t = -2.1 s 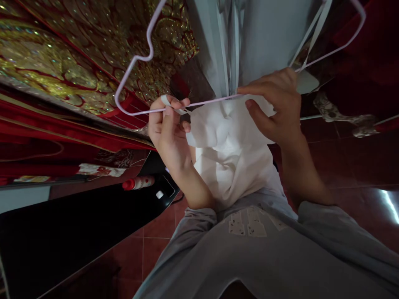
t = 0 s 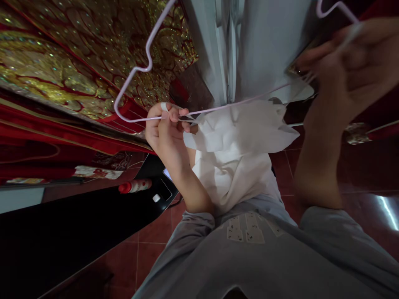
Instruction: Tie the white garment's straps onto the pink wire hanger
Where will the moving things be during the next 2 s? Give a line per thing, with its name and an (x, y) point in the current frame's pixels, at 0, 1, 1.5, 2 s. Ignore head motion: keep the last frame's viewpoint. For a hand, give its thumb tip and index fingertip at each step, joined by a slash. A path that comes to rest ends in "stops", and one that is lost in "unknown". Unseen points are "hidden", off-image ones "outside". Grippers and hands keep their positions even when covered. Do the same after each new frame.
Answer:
left hand: (165, 105)/(170, 110) (127, 125)/(122, 115) (150, 94)/(144, 73) unknown

